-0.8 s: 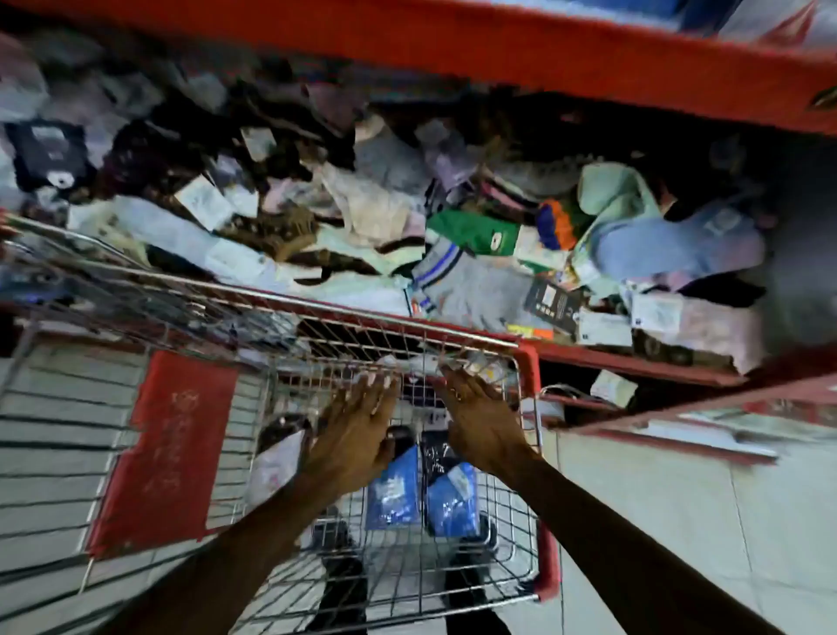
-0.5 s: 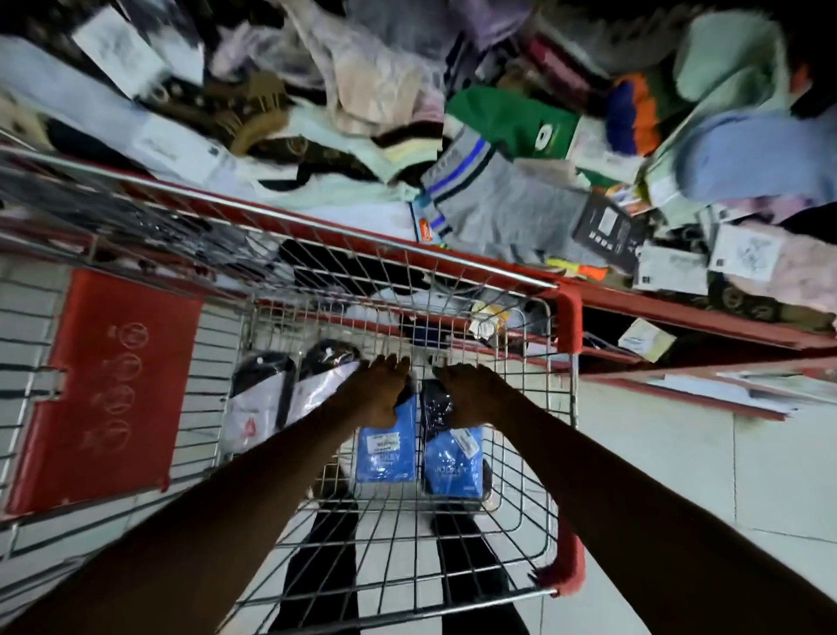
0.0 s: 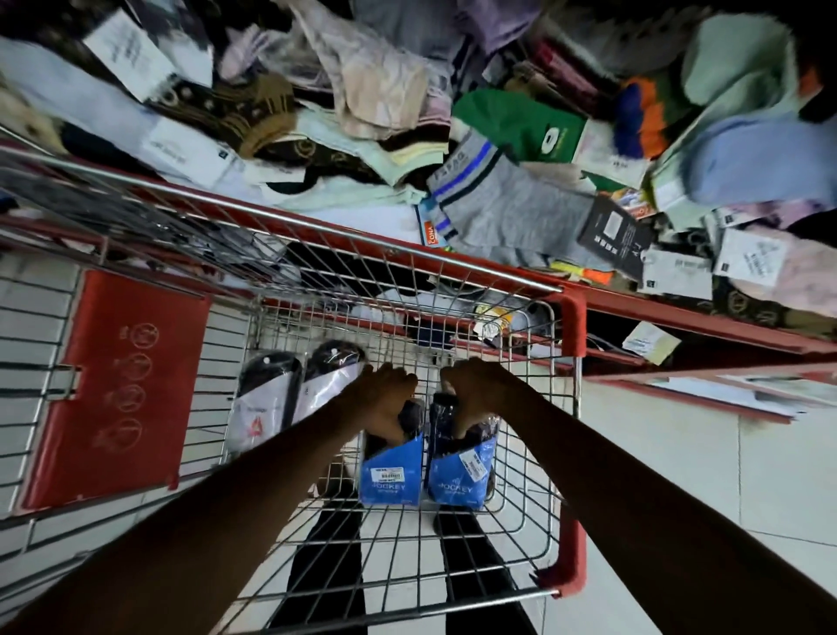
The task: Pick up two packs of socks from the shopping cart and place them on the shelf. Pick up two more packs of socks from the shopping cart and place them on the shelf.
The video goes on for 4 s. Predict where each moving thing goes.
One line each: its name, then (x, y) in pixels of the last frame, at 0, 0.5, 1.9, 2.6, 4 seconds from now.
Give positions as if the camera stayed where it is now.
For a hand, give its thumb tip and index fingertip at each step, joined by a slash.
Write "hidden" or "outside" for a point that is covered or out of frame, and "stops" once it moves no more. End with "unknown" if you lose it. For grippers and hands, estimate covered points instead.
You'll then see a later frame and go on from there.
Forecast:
blue and black Jockey sock pack: (392, 456) (369, 409) hidden hidden hidden
blue and black Jockey sock pack: (462, 456) (466, 386) hidden hidden hidden
grey and black Reebok sock pack: (262, 403) hidden hidden hidden (259, 420)
grey and black Reebok sock pack: (327, 382) (327, 382) hidden hidden (344, 407)
left hand: (403, 436)/(406, 391) (371, 419)/(392, 342) unknown
right hand: (457, 441)/(450, 392) (476, 389)/(477, 310) unknown

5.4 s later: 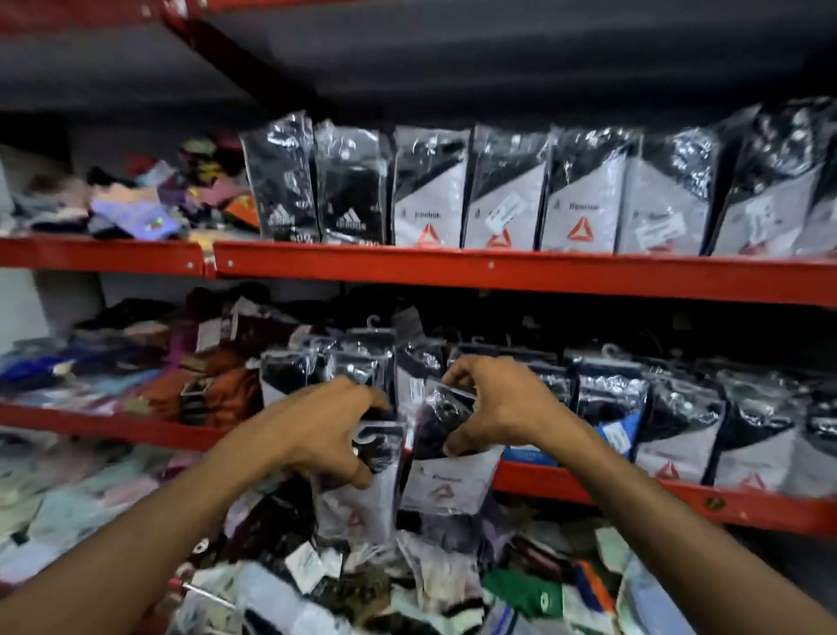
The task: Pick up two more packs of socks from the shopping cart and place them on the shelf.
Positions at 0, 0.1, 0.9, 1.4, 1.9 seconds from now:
grey and black Reebok sock pack: (358, 484) (371, 454) (406, 398) (407, 404) (406, 408)
grey and black Reebok sock pack: (452, 454) (459, 428) (469, 404) (463, 409) (462, 413)
left hand: (367, 480)/(382, 421) (380, 448)/(393, 394) (419, 386)/(420, 344) (418, 397)/(425, 339) (411, 373)/(429, 357)
right hand: (446, 450)/(443, 382) (451, 426)/(449, 363) (457, 394)/(461, 350) (451, 389)/(456, 348) (459, 380)/(452, 356)

